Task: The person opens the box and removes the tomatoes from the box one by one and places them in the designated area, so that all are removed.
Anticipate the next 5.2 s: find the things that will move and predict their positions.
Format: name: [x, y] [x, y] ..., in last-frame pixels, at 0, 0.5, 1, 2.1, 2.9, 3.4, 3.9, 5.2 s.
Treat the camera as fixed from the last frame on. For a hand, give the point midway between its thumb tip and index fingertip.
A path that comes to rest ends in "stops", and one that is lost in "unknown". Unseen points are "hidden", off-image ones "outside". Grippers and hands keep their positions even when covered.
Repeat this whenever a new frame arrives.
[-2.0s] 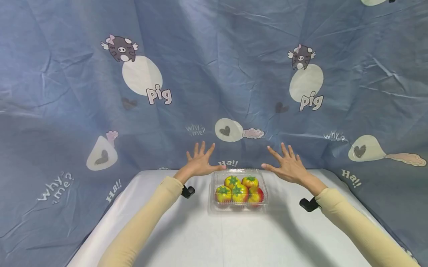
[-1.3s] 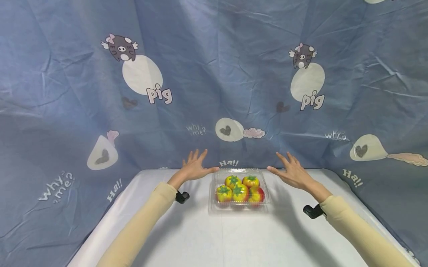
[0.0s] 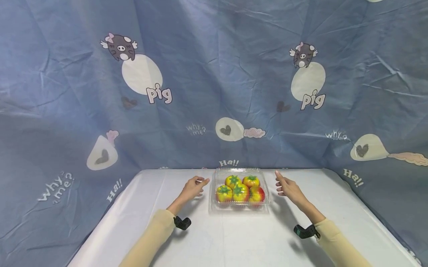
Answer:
left hand: [202, 180] [206, 185] [208, 186] [211, 188] [212, 190] stops
right hand: [272, 177] [266, 183] [263, 187] [263, 188] [264, 192] [265, 192] [264, 195] [264, 200]

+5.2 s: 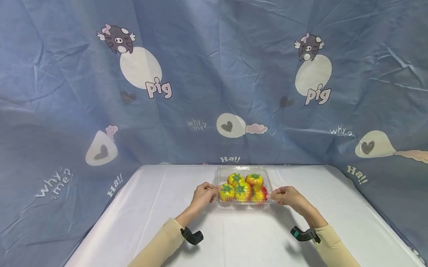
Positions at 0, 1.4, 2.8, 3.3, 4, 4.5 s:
left hand: [214, 188] [211, 187] [209, 172] [210, 164] [211, 164] [211, 168]
right hand: [265, 197] [266, 190] [269, 174] [265, 168] [261, 169] [261, 174]

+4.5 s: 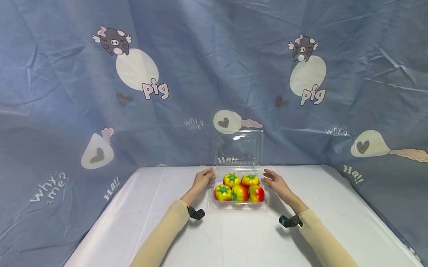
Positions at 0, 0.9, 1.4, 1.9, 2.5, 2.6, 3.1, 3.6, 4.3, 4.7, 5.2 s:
left hand: [208, 170] [208, 183] stops
right hand: [258, 175] [263, 181] [265, 180] [258, 183] [251, 190] [251, 190] [251, 193] [251, 194] [252, 191] [254, 188] [254, 184]

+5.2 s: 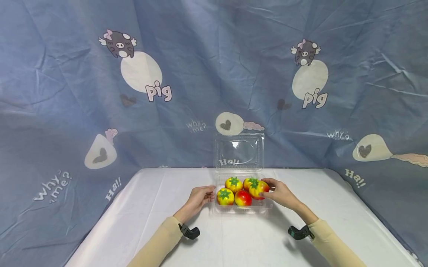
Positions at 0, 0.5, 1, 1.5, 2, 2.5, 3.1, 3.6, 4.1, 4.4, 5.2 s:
yellow-red tomato: [259, 190] [258, 188] [255, 187] [258, 184] [264, 183] [264, 184] [265, 184] [269, 183] [276, 181] [281, 179] [292, 179]
right hand: [256, 187] [255, 187] [254, 185] [256, 182] [262, 181] [262, 182] [263, 182] [267, 181] [274, 180] [280, 177] [291, 177]

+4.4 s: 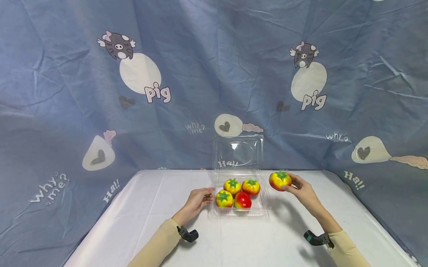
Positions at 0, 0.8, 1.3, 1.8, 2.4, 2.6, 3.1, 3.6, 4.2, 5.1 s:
yellow-red tomato: [280, 181] [291, 180] [292, 184] [291, 187] [292, 188] stops
right hand: [279, 179] [290, 179] [291, 182] [290, 187] [291, 188] [293, 189] [294, 190] [293, 190] [294, 189] [296, 186]

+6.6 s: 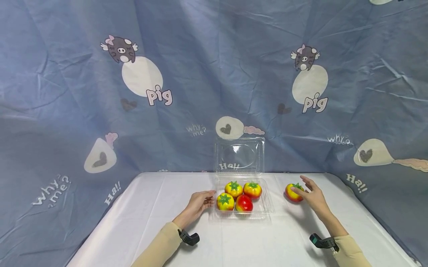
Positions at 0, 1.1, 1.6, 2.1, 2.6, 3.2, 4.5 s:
right hand: [292, 182] [269, 180] [262, 179] [255, 183] [251, 185] [250, 187] [247, 188]

